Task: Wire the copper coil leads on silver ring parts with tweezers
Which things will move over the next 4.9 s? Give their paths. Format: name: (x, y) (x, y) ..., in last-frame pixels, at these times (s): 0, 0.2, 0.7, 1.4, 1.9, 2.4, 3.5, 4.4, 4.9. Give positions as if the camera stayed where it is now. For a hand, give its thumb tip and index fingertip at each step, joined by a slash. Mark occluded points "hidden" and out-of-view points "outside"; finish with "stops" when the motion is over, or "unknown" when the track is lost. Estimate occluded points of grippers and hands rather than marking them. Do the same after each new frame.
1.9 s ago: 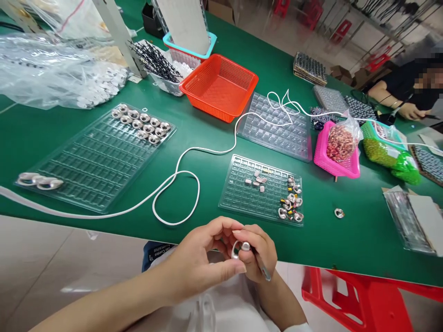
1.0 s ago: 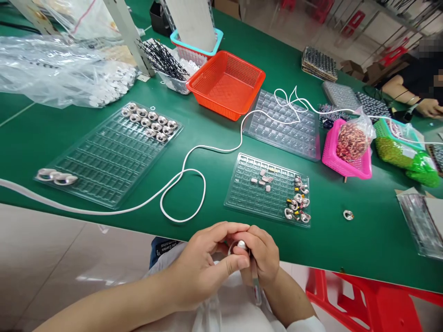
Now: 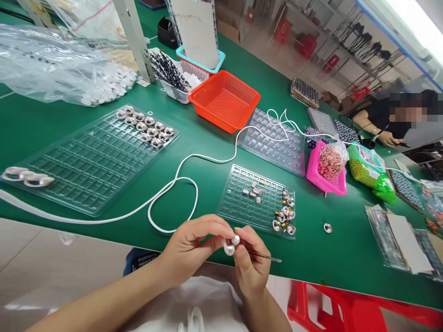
silver and white ring part: (230, 245) (227, 243) (226, 240) (232, 227) (233, 227) (232, 237) (238, 239) (234, 253) (229, 250)
metal tweezers: (264, 256) (263, 257) (261, 255) (259, 243) (258, 239) (248, 251) (248, 245) (238, 291) (228, 289)
left hand: (229, 238)/(237, 243) (231, 237)/(233, 239) (232, 237)/(231, 234) (233, 230)/(226, 237) (233, 231)/(228, 237) (231, 241)/(237, 237) (228, 250)/(235, 252) (231, 263)/(242, 240) (228, 259)/(239, 242)
right hand: (238, 248)/(235, 234) (237, 246)/(235, 236) (234, 246)/(233, 238) (234, 244)/(234, 231) (235, 244)/(235, 229) (231, 243)/(233, 233) (235, 243)/(229, 234) (232, 259)/(229, 247) (226, 254)/(222, 245)

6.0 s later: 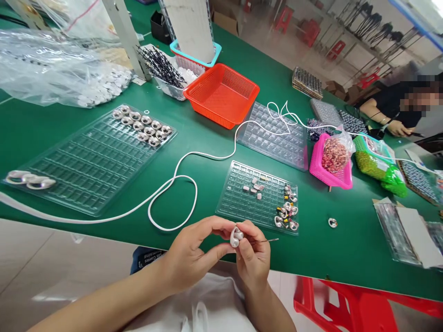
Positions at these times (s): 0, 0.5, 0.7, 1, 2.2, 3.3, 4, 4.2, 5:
silver and white ring part: (235, 237) (229, 240) (228, 237) (228, 235) (227, 225) (235, 227) (235, 226) (234, 227) (232, 233)
metal tweezers: (264, 241) (264, 244) (256, 240) (253, 235) (252, 224) (254, 225) (253, 228) (252, 234) (247, 238)
left hand: (230, 242)/(238, 232) (220, 239)/(237, 232) (219, 236)/(235, 231) (220, 236)/(234, 233) (227, 232)/(227, 228) (231, 233)/(238, 228) (228, 232)/(239, 225) (226, 231)/(236, 226) (226, 236)/(231, 216)
right hand: (242, 241)/(239, 228) (233, 242)/(237, 236) (231, 239)/(234, 235) (232, 235)/(232, 237) (235, 228)/(233, 226) (237, 232)/(234, 229) (233, 231)/(233, 229) (233, 233)/(232, 229) (228, 241)/(231, 231)

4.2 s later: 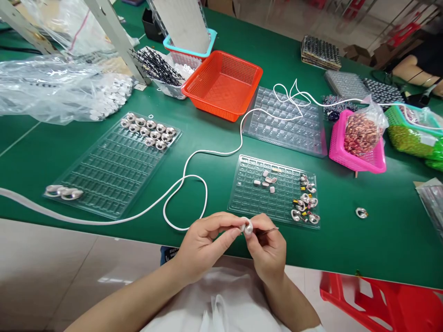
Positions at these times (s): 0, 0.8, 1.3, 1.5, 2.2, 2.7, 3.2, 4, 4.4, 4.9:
silver and white ring part: (246, 226) (244, 232) (247, 232) (247, 234) (239, 238) (241, 233) (242, 238) stops
metal tweezers: (266, 231) (261, 237) (263, 239) (266, 247) (263, 258) (265, 249) (263, 235) (257, 227) stops
left hand: (238, 230)/(247, 225) (238, 235)/(242, 214) (239, 237)/(248, 224) (241, 244)/(250, 228) (232, 241)/(250, 228) (236, 235)/(253, 223) (235, 239)/(248, 229) (238, 242)/(247, 239) (238, 242)/(248, 242) (240, 240)/(249, 236)
right hand: (246, 231)/(245, 227) (241, 240)/(243, 230) (249, 239)/(250, 229) (247, 242)/(251, 233) (245, 247)/(245, 238) (246, 243)/(247, 235) (250, 234)/(245, 232) (243, 244)/(248, 240) (245, 243)/(248, 240) (249, 239)/(246, 238)

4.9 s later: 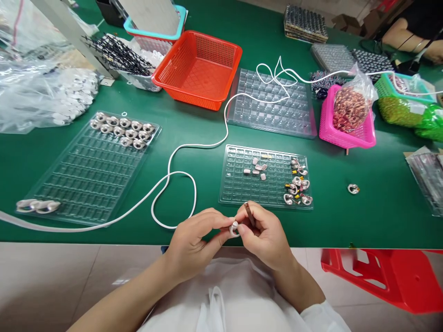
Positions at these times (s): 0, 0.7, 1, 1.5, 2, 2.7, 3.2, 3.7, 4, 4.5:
silver and white ring part: (235, 229) (233, 228) (233, 228) (231, 227) (231, 226) (232, 225) (234, 227) (235, 222) stops
metal tweezers: (250, 216) (248, 217) (249, 221) (245, 229) (246, 221) (247, 220) (250, 209) (257, 209) (257, 216) (251, 220)
left hand: (231, 231)/(237, 226) (229, 229)/(234, 229) (228, 229)/(234, 230) (226, 227)/(233, 227) (228, 227)/(232, 229) (227, 225)/(234, 226) (227, 229)/(236, 227) (231, 221)/(234, 219) (230, 227)/(237, 213) (232, 225)/(236, 219)

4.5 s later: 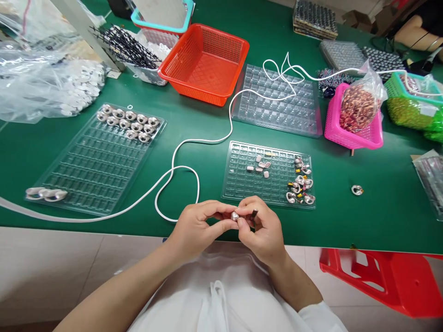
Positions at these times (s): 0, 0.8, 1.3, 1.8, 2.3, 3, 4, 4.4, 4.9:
silver and white ring part: (235, 216) (234, 216) (235, 214) (235, 218) (236, 215) (237, 213) (242, 225) (240, 220) (238, 213)
metal tweezers: (253, 216) (256, 219) (254, 207) (256, 204) (256, 209) (258, 204) (256, 225) (252, 222) (252, 219)
left hand: (234, 221)/(238, 215) (234, 217)/(239, 213) (235, 217)/(242, 211) (233, 221)/(242, 217) (233, 219)/(243, 214) (236, 216)/(243, 210) (240, 214)/(239, 228) (238, 219)/(236, 226) (239, 213)/(241, 215)
right hand: (239, 221)/(237, 218) (239, 217)/(239, 220) (238, 219)/(238, 213) (237, 218)/(239, 215) (238, 216)/(240, 215) (240, 210)/(240, 210) (238, 229)/(234, 216) (236, 227)/(233, 213) (237, 219)/(235, 209)

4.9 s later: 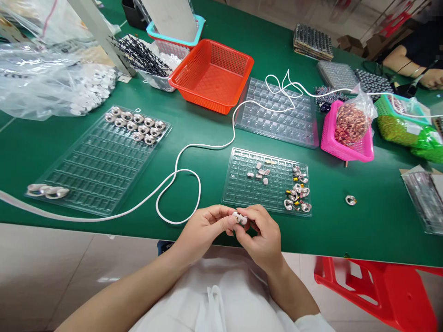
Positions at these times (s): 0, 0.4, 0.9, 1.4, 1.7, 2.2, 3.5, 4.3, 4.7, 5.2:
silver and white ring part: (239, 218) (233, 211) (223, 210) (235, 217) (238, 218) (236, 221) (230, 222) stops
metal tweezers: (252, 224) (249, 222) (269, 211) (255, 219) (256, 217) (255, 218) (254, 235) (238, 250) (243, 252) (243, 249)
small white oblong cap: hidden (239, 217) (264, 194) (265, 197) stops
left hand: (239, 218)/(241, 220) (231, 209)/(235, 208) (221, 207)/(227, 219) (235, 212)/(238, 226) (236, 216)/(239, 226) (236, 220)/(239, 235) (232, 219)/(233, 214) (229, 216)/(228, 211) stops
right hand: (237, 224)/(235, 213) (239, 221)/(238, 211) (260, 207)/(258, 192) (237, 223)/(234, 218) (239, 222)/(236, 218) (239, 223)/(236, 219) (238, 228)/(237, 216) stops

